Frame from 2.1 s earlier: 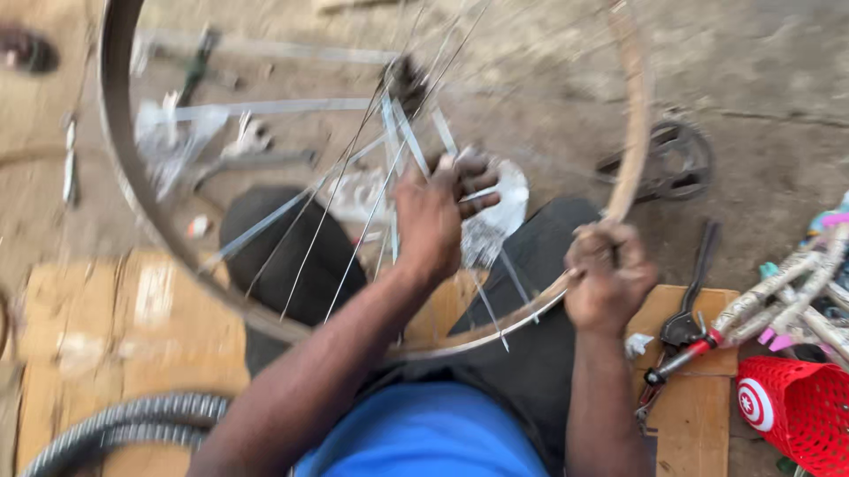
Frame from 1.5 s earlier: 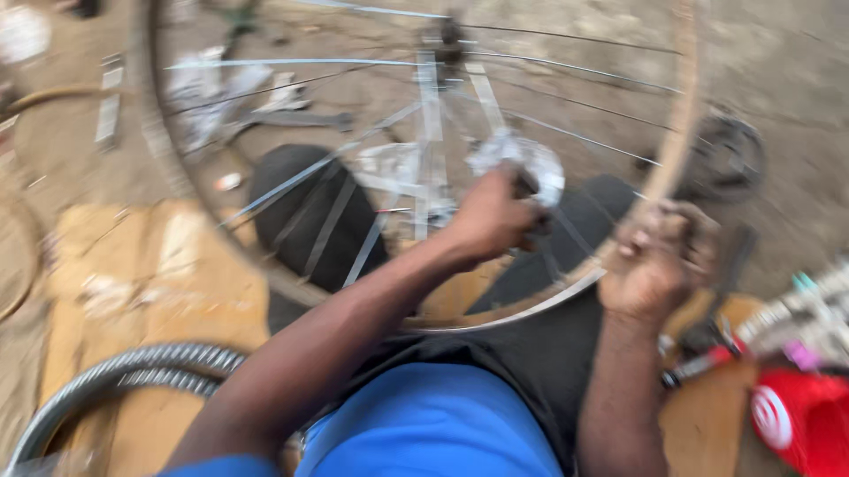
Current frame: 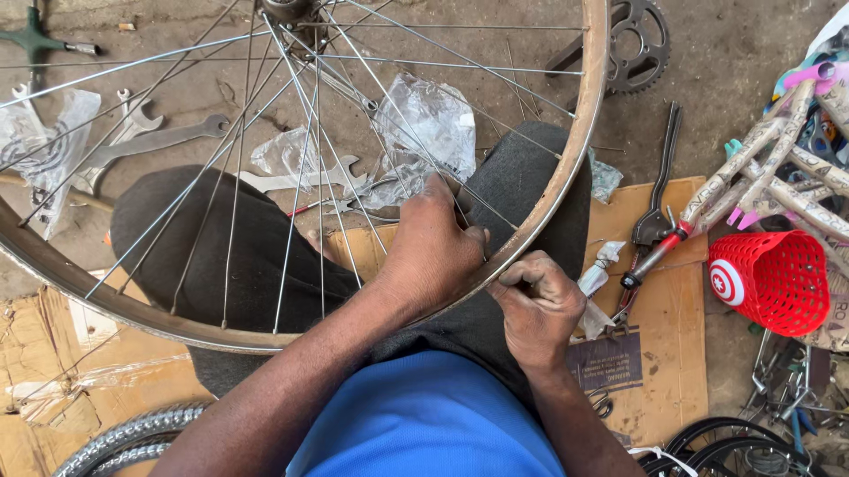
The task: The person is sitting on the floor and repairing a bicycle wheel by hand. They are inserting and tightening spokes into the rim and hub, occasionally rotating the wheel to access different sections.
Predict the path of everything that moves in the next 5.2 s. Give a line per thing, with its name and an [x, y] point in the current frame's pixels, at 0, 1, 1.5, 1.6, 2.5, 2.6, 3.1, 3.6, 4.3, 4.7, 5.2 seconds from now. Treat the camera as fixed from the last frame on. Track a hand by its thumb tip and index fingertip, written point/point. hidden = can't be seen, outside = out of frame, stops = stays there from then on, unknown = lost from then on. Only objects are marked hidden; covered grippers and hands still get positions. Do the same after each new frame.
spoked metal bicycle wheel: [292, 27] [283, 18] [274, 1] outside [298, 46] [301, 51] [284, 13] outside [297, 49] [300, 42] [301, 40]
left hand: [481, 231]/[453, 212] [482, 226]/[455, 207] [468, 232]/[459, 225] [473, 236]/[464, 223] [485, 238]/[479, 237] [486, 235]/[477, 235] [480, 229]/[473, 227] [484, 232]/[473, 224] [492, 235]/[471, 238] stops
right hand: [486, 277]/[504, 281] [484, 259]/[504, 218] [496, 246]/[504, 217] [496, 246]/[505, 216] [488, 258]/[501, 249] [488, 262]/[495, 257] [489, 249]/[498, 253] [496, 248]/[503, 249] [490, 265]/[497, 259] [495, 263]/[501, 260] [495, 256]/[502, 255]

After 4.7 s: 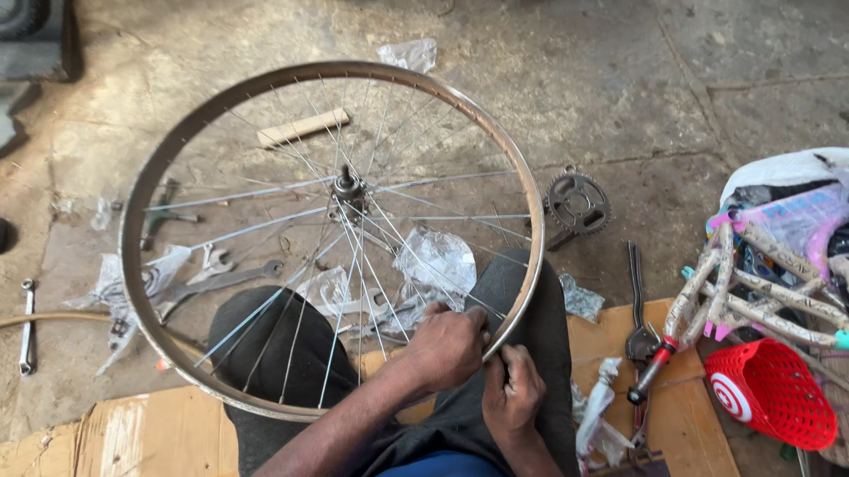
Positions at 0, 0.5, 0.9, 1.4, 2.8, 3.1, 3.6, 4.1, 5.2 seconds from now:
spoked metal bicycle wheel: [346, 203] [346, 202] [346, 203] [344, 196] [338, 183] [338, 185] [338, 183] [338, 183] [377, 194]
right hand: [495, 352]/[499, 349] [495, 349]/[501, 347] [495, 350]/[499, 348] [492, 346]/[499, 346] [490, 347]/[496, 348] [490, 347]/[498, 347] [495, 344]/[498, 339] [487, 348]/[494, 349] [560, 246]/[557, 236]

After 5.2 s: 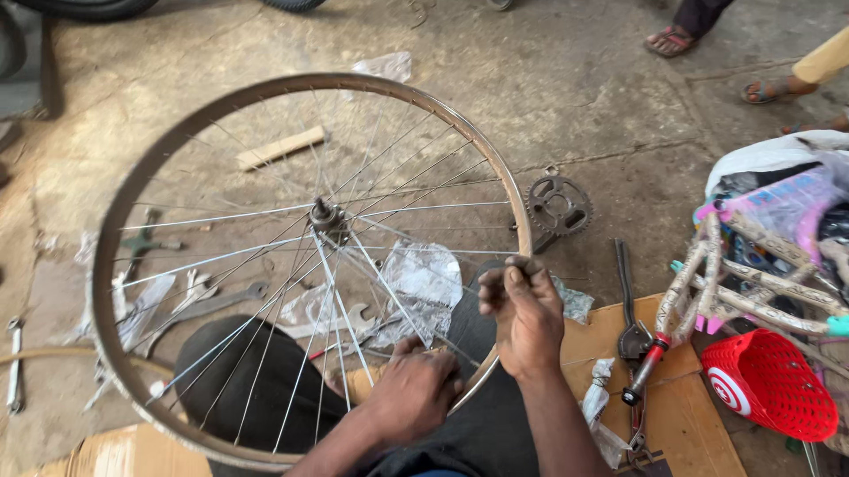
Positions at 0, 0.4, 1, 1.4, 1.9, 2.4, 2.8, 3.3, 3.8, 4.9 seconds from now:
spoked metal bicycle wheel: [325, 231] [322, 238] [315, 226] [311, 222] [312, 245] [307, 207] [318, 227] [298, 211] [294, 201] [296, 213]
left hand: [460, 382]/[451, 379] [462, 375]/[449, 379] [458, 372]/[448, 373] [459, 367]/[440, 371] [277, 251]/[243, 243] [269, 220]/[253, 230] [313, 255]/[314, 247] [427, 382]/[407, 381] [420, 358]/[426, 359] [428, 366]/[432, 364]
right hand: [520, 276]/[516, 265] [500, 276]/[498, 266] [501, 273]/[502, 262] [496, 269]/[498, 260] [492, 262]/[497, 253] [482, 325]/[478, 315] [481, 317]/[490, 312] [511, 292]/[508, 291] [520, 356]/[511, 354] [453, 389]/[466, 393]

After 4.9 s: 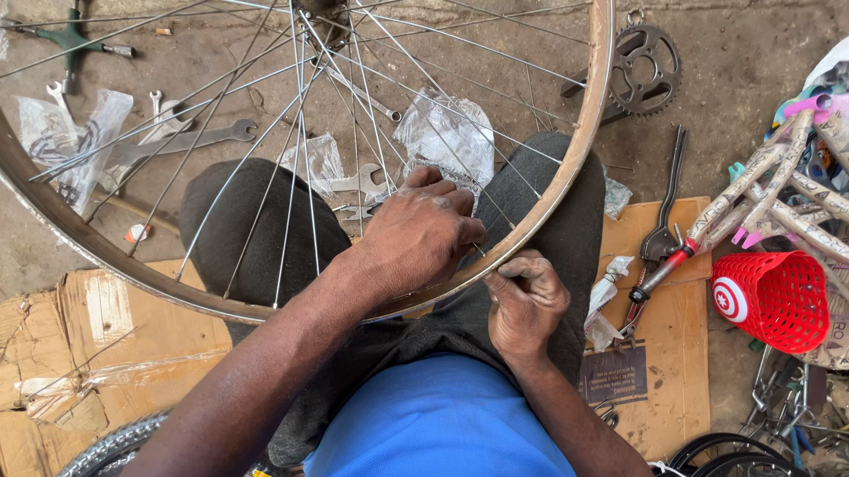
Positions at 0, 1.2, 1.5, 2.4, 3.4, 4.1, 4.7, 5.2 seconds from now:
left hand: [468, 246]/[472, 244] [488, 242]/[469, 241] [491, 241]/[470, 240] [492, 238]/[471, 238] [504, 236]/[476, 242] [518, 278]/[479, 250] [488, 241]/[484, 241] [491, 242]/[485, 243]
right hand: [488, 273]/[502, 278] [497, 255]/[502, 226] [493, 256]/[504, 222] [488, 258]/[501, 216] [497, 255]/[520, 208] [487, 234]/[458, 219] [298, 116]/[307, 115] [421, 230]/[426, 237]

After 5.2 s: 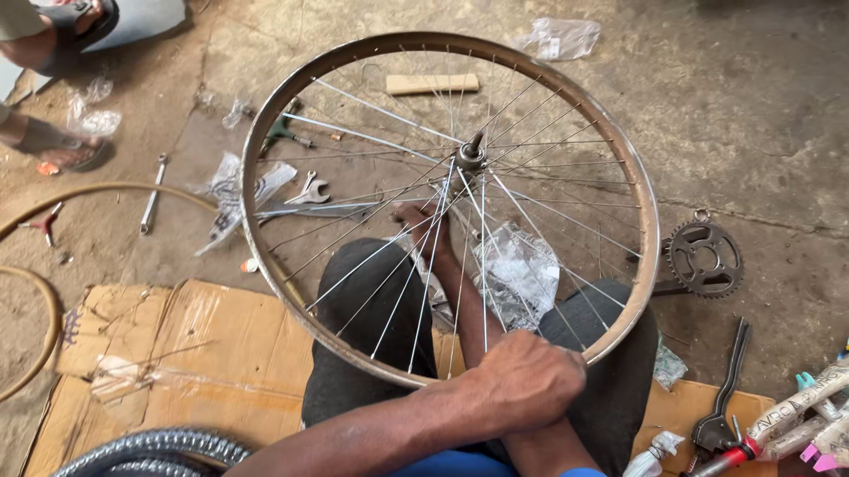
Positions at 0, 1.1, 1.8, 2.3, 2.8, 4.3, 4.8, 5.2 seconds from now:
spoked metal bicycle wheel: [467, 170] [654, 17] [488, 169] [492, 195] [486, 175] [487, 176] [496, 171] [496, 174]
left hand: [564, 374]/[557, 373] [368, 155]/[344, 117] [253, 209]/[257, 186] [524, 301]/[545, 274] [529, 251]/[551, 229] [498, 349]/[498, 317] [506, 333]/[515, 302] [547, 375]/[556, 352]
right hand: [483, 340]/[486, 348] [681, 79]/[709, 97] [561, 313]/[578, 321] [564, 347]/[579, 350] [592, 298]/[605, 299] [572, 315]/[586, 310] [516, 383]/[551, 390] [557, 364]/[568, 362]

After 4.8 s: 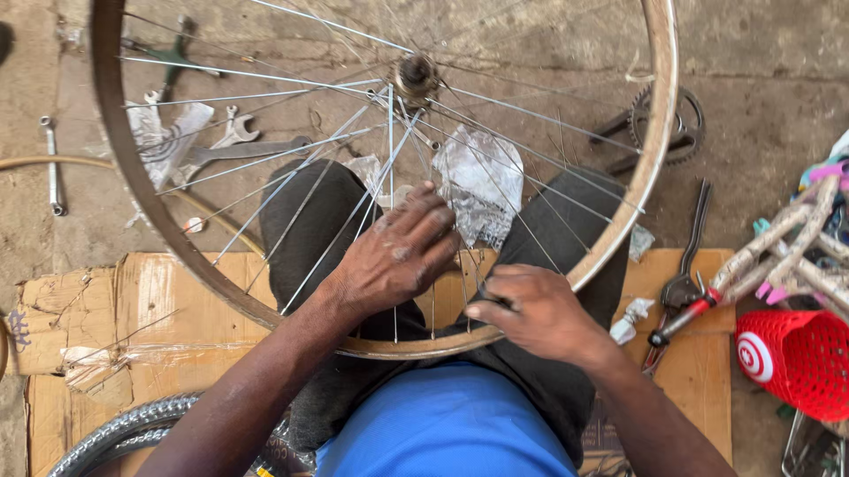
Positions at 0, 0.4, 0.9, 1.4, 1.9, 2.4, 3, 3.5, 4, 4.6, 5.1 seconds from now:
spoked metal bicycle wheel: [411, 85] [414, 88] [387, 80] [402, 71] [397, 72] [386, 63] [381, 64] [381, 69] [374, 60] [364, 90] [367, 87]
small metal spoke nipple: hidden hidden hidden hidden [585, 303] [560, 296] [549, 292] hidden hidden hidden hidden
left hand: [452, 267]/[455, 234] [501, 298]/[507, 274] [512, 290]/[512, 284] [532, 286]/[538, 273] [537, 278]/[543, 267] [520, 272]/[518, 267] [520, 271]/[518, 265] [515, 268]/[517, 261] [519, 271]/[523, 253] [525, 270]/[514, 270] [529, 264]/[514, 259]
right hand: [472, 312]/[507, 310] [510, 285]/[520, 281] [640, 276]/[636, 263] [589, 319]/[585, 307] [598, 308]/[585, 299] [566, 308]/[577, 297] [540, 294]/[555, 288] [542, 288]/[556, 288] [553, 274]/[572, 257] [531, 288]/[541, 281] [537, 283]/[544, 274]

